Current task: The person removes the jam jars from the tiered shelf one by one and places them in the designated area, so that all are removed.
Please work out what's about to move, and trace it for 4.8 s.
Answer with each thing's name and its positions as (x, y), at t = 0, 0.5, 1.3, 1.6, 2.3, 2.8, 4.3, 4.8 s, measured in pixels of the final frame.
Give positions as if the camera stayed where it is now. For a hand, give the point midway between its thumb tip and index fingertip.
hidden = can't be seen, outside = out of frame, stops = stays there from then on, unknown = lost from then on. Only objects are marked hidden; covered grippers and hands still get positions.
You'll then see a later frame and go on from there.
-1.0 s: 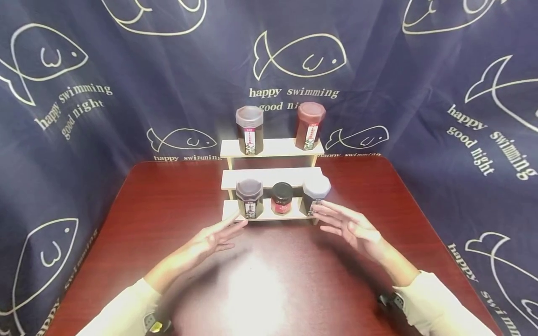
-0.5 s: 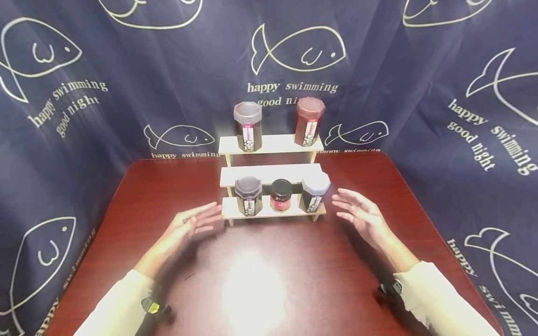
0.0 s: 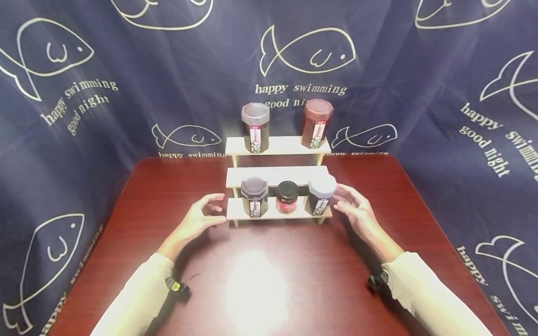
dark jam jar with pale blue lid: (320, 195) (320, 195) (322, 195) (322, 195) (336, 195) (353, 195) (340, 177) (344, 177)
left hand: (229, 208) (238, 210) stops
right hand: (342, 195) (335, 197) (324, 199) (325, 197) (341, 197) (358, 195) (348, 178) (356, 161)

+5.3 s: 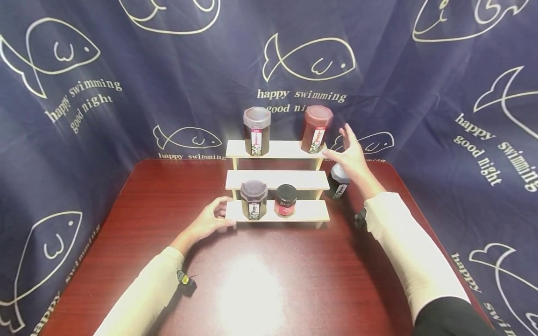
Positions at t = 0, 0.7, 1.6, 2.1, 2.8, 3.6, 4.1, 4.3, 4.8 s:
red jam jar with reddish lid: (316, 129) (316, 128) (317, 127) (337, 127) (380, 140) (380, 177) (373, 180) (373, 179) (386, 194)
right hand: (341, 137) (320, 125) (318, 123) (336, 124) (377, 136) (377, 176) (372, 179) (373, 178) (376, 137)

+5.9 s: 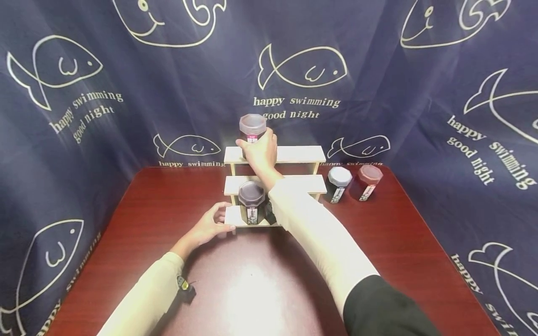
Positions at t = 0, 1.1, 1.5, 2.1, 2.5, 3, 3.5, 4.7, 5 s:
dark jam jar with pink label: (253, 136) (333, 144) (358, 177) (351, 206) (349, 209) stops
right hand: (255, 133) (332, 142) (357, 177) (354, 203) (350, 207) (361, 196) (337, 192) (293, 202) (299, 202)

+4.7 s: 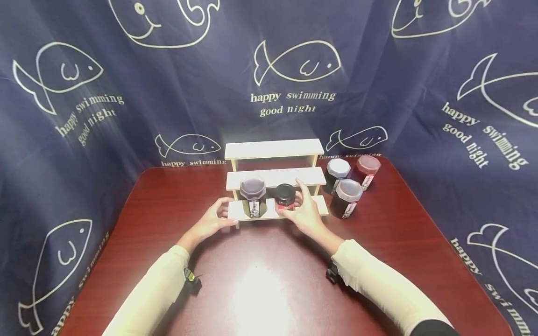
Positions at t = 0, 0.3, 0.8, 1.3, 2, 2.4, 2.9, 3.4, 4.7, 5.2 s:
small red jar with black lid: (285, 199) (291, 199) (326, 184) (378, 175) (377, 196) (374, 196) stops
dark jam jar with gray-purple lid: (253, 198) (253, 198) (253, 198) (253, 198) (253, 198) (253, 198) (253, 198) (253, 198) (260, 192) (305, 170)
right hand: (293, 195) (298, 194) (333, 180) (378, 175) (380, 198) (379, 198) (373, 170) (284, 196) (262, 193) (308, 174)

